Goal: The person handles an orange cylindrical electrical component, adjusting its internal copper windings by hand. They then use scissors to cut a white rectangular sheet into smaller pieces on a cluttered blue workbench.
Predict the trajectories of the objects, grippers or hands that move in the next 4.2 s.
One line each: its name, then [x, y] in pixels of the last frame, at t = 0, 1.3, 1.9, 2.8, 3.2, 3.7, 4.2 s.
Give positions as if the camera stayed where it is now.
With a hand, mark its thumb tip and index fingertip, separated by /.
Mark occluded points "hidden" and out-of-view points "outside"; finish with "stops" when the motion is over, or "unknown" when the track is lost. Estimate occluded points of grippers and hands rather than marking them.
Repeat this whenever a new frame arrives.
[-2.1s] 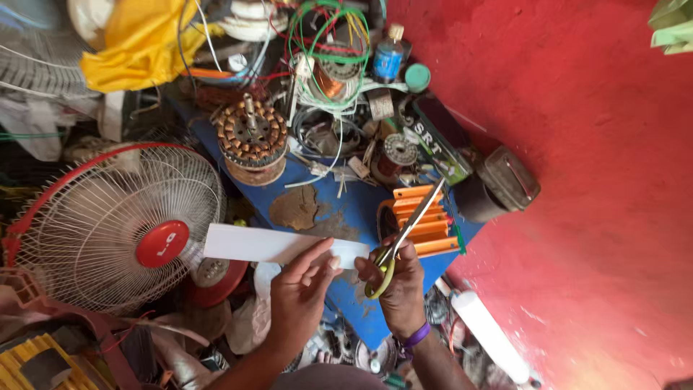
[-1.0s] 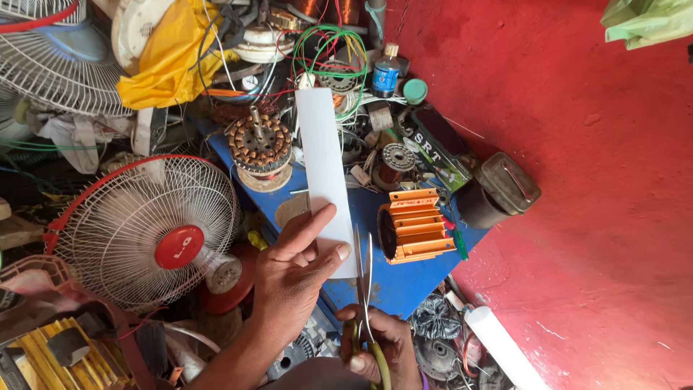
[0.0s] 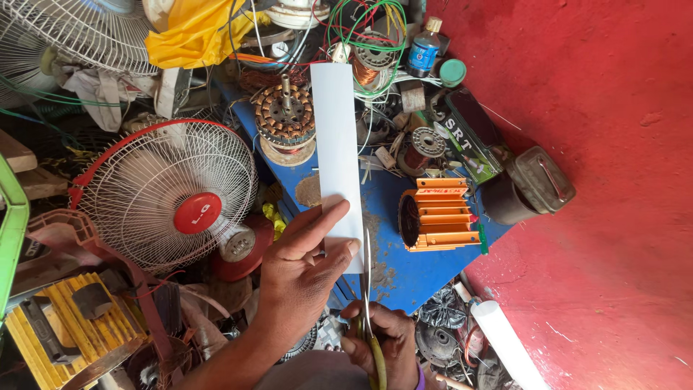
white rectangular sheet: [338, 168] [347, 169] [355, 180] [350, 216] [352, 218] [359, 234] [354, 249]
scissors with yellow-green handles: [367, 313] [370, 303] [371, 296] [376, 306] [376, 311] [383, 307] [379, 311]
left hand: [353, 250]/[346, 205] [354, 259]/[348, 213] [358, 270]/[355, 224] [356, 253]/[349, 199] [358, 256]/[352, 199] [360, 275]/[358, 217] [359, 248]/[358, 196]
right hand: [338, 339]/[344, 315] [345, 320]/[349, 310] [346, 313]/[350, 302] [345, 323]/[347, 300] [347, 314]/[349, 299] [347, 319]/[353, 298] [345, 328]/[353, 306]

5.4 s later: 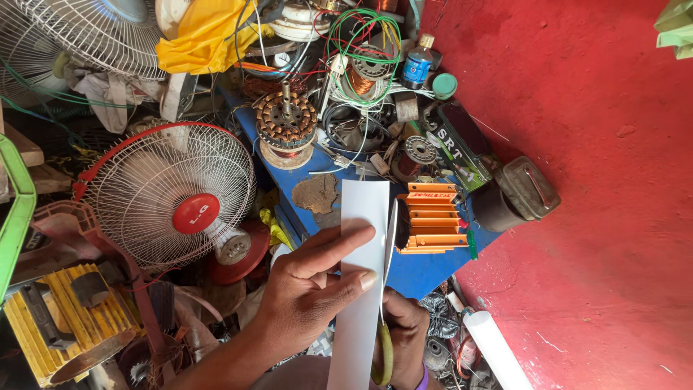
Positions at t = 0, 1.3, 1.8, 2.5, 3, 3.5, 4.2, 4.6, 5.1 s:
white rectangular sheet: [361, 287] [293, 205] [73, 213] [43, 168] [8, 109] [305, 169] [301, 215] [301, 222] [306, 221]
scissors with yellow-green handles: [383, 300] [410, 259] hidden hidden hidden [402, 267] [359, 277] stops
left hand: [364, 281]/[367, 236] [336, 261]/[345, 233] [178, 129]/[179, 82] outside [198, 86]/outside [355, 205]/[350, 175] [353, 222]/[344, 200] [352, 228]/[343, 209] [352, 229]/[344, 212]
right hand: [352, 314]/[356, 296] [398, 276]/[392, 262] [464, 265]/[468, 255] [463, 254]/[468, 244] [446, 244]/[452, 232] [379, 284]/[382, 272] [340, 290]/[343, 274] [338, 288]/[339, 274] [339, 282]/[339, 274]

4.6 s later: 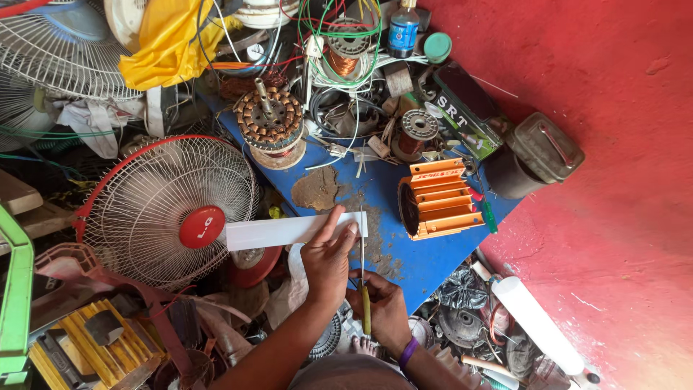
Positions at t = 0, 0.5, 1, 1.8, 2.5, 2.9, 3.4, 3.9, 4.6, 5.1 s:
white rectangular sheet: [297, 231] [305, 225] [307, 211] [305, 206] [317, 199] stops
scissors with yellow-green handles: [364, 280] [365, 274] [365, 255] [368, 241] [378, 244] [371, 241] [372, 241] [370, 235] [368, 243] [369, 241]
left hand: [352, 229]/[341, 208] [355, 226]/[345, 208] [353, 210]/[343, 194] [345, 203]/[338, 191] [359, 198]/[347, 184] [362, 200]/[351, 185] [362, 201]/[352, 186] [361, 204]/[351, 189] [356, 198]/[345, 184] [358, 199]/[348, 184]
right hand: [348, 293]/[348, 277] [349, 285]/[349, 274] [351, 261]/[351, 261] [352, 249]/[354, 250] [360, 255]/[361, 250] [356, 251]/[356, 247] [359, 250]/[356, 250] [359, 244]/[356, 245] [354, 253]/[356, 252] [356, 249]/[353, 247]

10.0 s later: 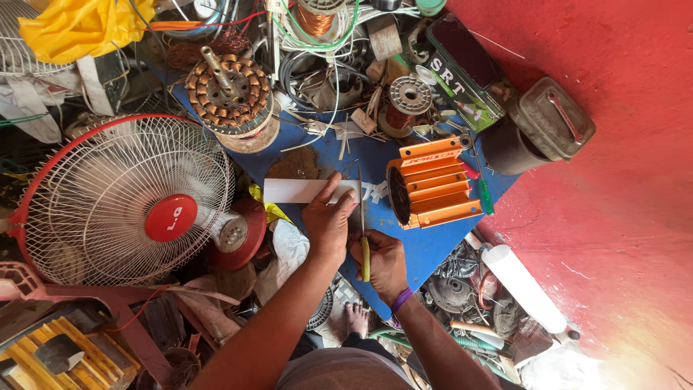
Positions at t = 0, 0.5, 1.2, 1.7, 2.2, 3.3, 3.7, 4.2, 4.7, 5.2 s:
scissors with yellow-green handles: [364, 231] [361, 246] [361, 239] [364, 231] [369, 239] [361, 240] [362, 231] [362, 245] [362, 241] [361, 240]
right hand: [352, 243]/[348, 240] [346, 259]/[346, 254] [346, 254]/[345, 249] [349, 243]/[348, 243] [351, 251]/[352, 249] [345, 249]/[345, 250] [351, 243]/[348, 242] [345, 259]/[347, 253] [347, 253]/[345, 248] [349, 252]/[346, 248]

